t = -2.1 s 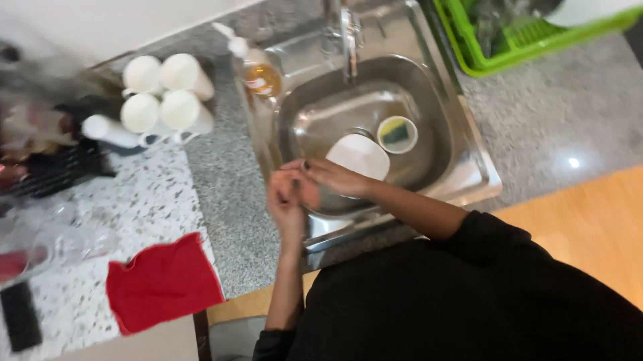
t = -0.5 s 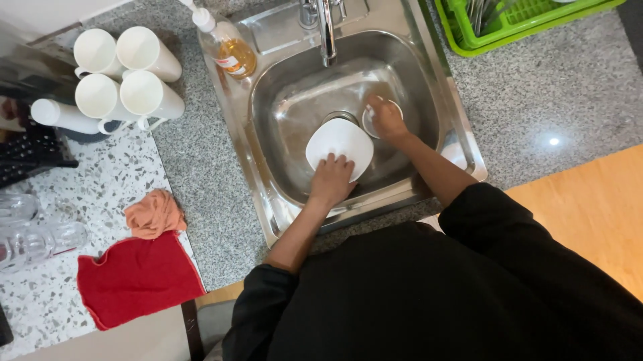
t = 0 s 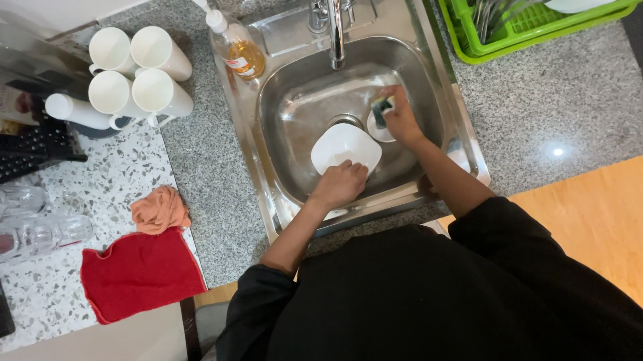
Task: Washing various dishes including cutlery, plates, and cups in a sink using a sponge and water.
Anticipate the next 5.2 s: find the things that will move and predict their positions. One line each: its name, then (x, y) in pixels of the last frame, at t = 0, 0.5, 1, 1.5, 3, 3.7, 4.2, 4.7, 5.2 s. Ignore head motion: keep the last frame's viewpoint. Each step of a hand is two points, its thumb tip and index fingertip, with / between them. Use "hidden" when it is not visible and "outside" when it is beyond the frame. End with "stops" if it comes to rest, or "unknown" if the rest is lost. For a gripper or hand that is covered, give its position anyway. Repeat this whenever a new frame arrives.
green and yellow sponge: (382, 109) (344, 108) (336, 138) (364, 125) (326, 146) (339, 146) (338, 165) (348, 177) (389, 142)
white square bowl: (346, 151) (340, 146) (321, 137) (330, 146) (328, 127) (228, 144) (199, 158) stops
left hand: (364, 180)/(361, 176) (325, 136)/(335, 136) (299, 131)/(309, 129) (300, 136)/(311, 136) (303, 127)/(301, 123) (209, 158)/(205, 162) (179, 176)/(177, 181) (193, 178)/(160, 180) (365, 180)/(357, 169)
right hand: (393, 115)/(385, 93) (353, 127)/(331, 109) (338, 165)/(323, 148) (369, 136)/(369, 123) (328, 175)/(323, 153) (343, 155)/(337, 146) (348, 190)/(336, 171) (359, 184)/(341, 172) (392, 139)/(389, 129)

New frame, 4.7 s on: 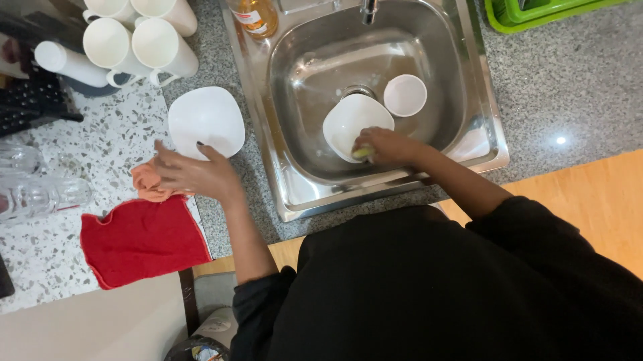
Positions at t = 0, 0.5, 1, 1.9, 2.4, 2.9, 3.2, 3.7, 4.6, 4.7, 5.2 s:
green and yellow sponge: (363, 151) (410, 116) (430, 108) (360, 111) (344, 138) (353, 102) (331, 86) (361, 120) (382, 130) (395, 118) (395, 96)
white square bowl: (357, 126) (357, 125) (370, 124) (342, 117) (329, 129) (328, 110) (327, 104) (210, 119) (207, 130) stops
left hand: (201, 144)/(167, 144) (378, 157)/(371, 144) (383, 136)/(378, 128) (314, 105)/(323, 107) (336, 105)/(346, 114) (305, 105)/(304, 100) (296, 113)/(298, 107) (187, 133)/(179, 134) (222, 151)/(221, 178) (274, 157)/(267, 172) (361, 156)/(359, 155)
right hand: (373, 159)/(355, 147) (413, 113)/(410, 102) (429, 113)/(428, 92) (361, 134)/(354, 116) (349, 146)/(342, 123) (348, 148)/(342, 128) (341, 148)/(329, 118) (367, 132)/(357, 116) (379, 132)/(380, 113) (392, 119)/(398, 101) (400, 105)/(395, 92)

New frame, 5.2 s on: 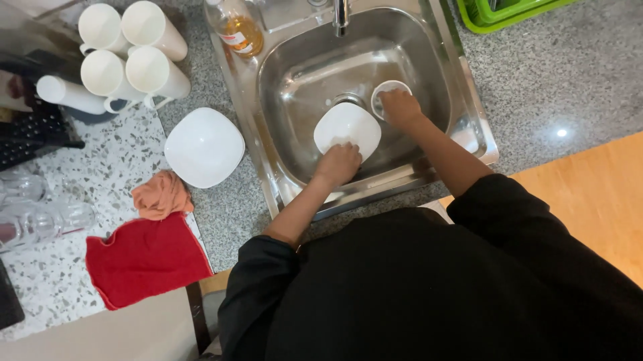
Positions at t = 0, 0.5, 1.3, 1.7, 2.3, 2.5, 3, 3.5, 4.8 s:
green and yellow sponge: (383, 101) (391, 107) (344, 125) (342, 132) (345, 117) (327, 142) (348, 117) (355, 142) (393, 124)
white square bowl: (347, 131) (347, 131) (318, 120) (312, 139) (321, 122) (319, 115) (257, 129) (196, 141) (198, 144)
white square bowl: hidden hidden hidden (329, 148) (329, 148) (329, 148) (329, 148) (329, 148) (343, 130)
left hand: (354, 162)/(352, 161) (352, 127)/(353, 124) (289, 120)/(298, 122) (299, 117)/(314, 118) (297, 118)/(293, 105) (295, 119)/(288, 108) (235, 153)/(220, 142) (181, 168)/(162, 164) (363, 159)/(360, 156)
right hand: (389, 109)/(383, 97) (383, 108)/(405, 78) (342, 148)/(334, 130) (341, 146)/(345, 119) (351, 134)/(335, 129) (332, 144)/(321, 130) (355, 137)/(343, 109) (369, 151)/(358, 129) (403, 113)/(400, 109)

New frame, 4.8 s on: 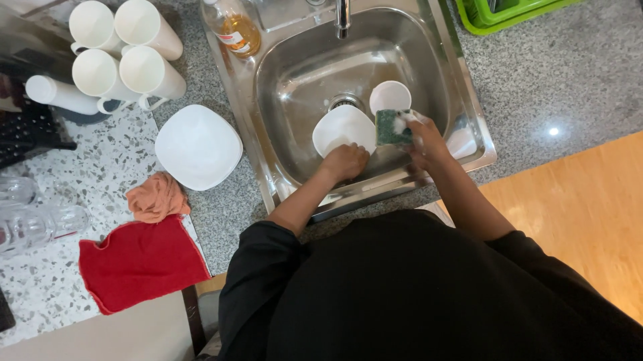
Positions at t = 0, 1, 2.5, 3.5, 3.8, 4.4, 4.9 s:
green and yellow sponge: (393, 126) (393, 128) (366, 114) (334, 140) (326, 113) (330, 144) (368, 133)
white square bowl: (344, 133) (344, 134) (331, 134) (314, 122) (312, 120) (283, 126) (194, 141)
left hand: (362, 161)/(360, 158) (357, 169)/(354, 160) (301, 121)/(312, 125) (288, 124)/(277, 111) (290, 126)/(279, 113) (247, 132)/(237, 122) (172, 161)/(147, 158)
right hand: (403, 115)/(400, 111) (396, 123)/(391, 115) (360, 122)/(361, 107) (340, 147)/(330, 128) (336, 133)/(324, 130) (344, 152)/(326, 137) (360, 150)/(361, 122)

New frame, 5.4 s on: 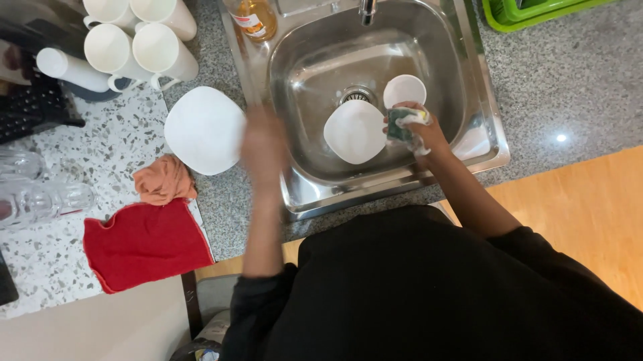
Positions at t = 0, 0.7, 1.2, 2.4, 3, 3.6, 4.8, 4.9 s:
green and yellow sponge: (404, 123) (398, 130) (386, 132) (363, 101) (379, 97) (354, 98) (351, 139) (348, 138)
white square bowl: (355, 131) (368, 124) (355, 127) (354, 123) (352, 119) (345, 112) (195, 127) (197, 126)
left hand: (277, 121)/(254, 116) (377, 163)/(364, 121) (369, 157)/(365, 158) (330, 113)/(336, 113) (312, 115)/(326, 113) (325, 117)/(319, 104) (178, 146)/(175, 151) (182, 146)/(181, 151)
right hand: (398, 123)/(393, 108) (392, 144)/(388, 126) (379, 143)/(382, 129) (353, 135)/(351, 103) (367, 112)/(382, 94) (356, 119)/(341, 96) (353, 168)/(345, 141) (351, 152)/(341, 142)

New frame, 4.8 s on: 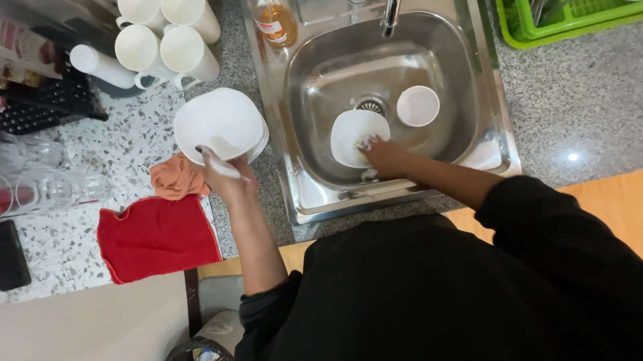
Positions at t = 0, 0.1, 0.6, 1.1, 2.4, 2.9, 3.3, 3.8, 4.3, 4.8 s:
green and yellow sponge: (365, 146) (361, 145) (349, 143) (379, 114) (382, 102) (374, 127) (345, 133) (383, 141) (405, 128) (371, 145)
white square bowl: (360, 137) (360, 138) (356, 126) (361, 120) (366, 131) (356, 128) (361, 119) (353, 131) (240, 122) (220, 125)
left hand: (199, 142)/(195, 148) (203, 143)/(201, 148) (266, 152)/(212, 149) (336, 124)/(329, 122) (334, 118)/(345, 120) (335, 128)/(327, 117) (336, 120)/(329, 108) (329, 127)/(322, 116) (212, 114)/(192, 113) (185, 139)/(178, 145)
right hand: (364, 175)/(358, 148) (364, 159)/(354, 149) (354, 152)/(341, 142) (368, 124)/(372, 96) (363, 123)/(363, 111) (377, 142)/(370, 142) (360, 133)/(360, 139) (399, 153)/(383, 135) (404, 124)/(407, 111) (365, 134)/(372, 124)

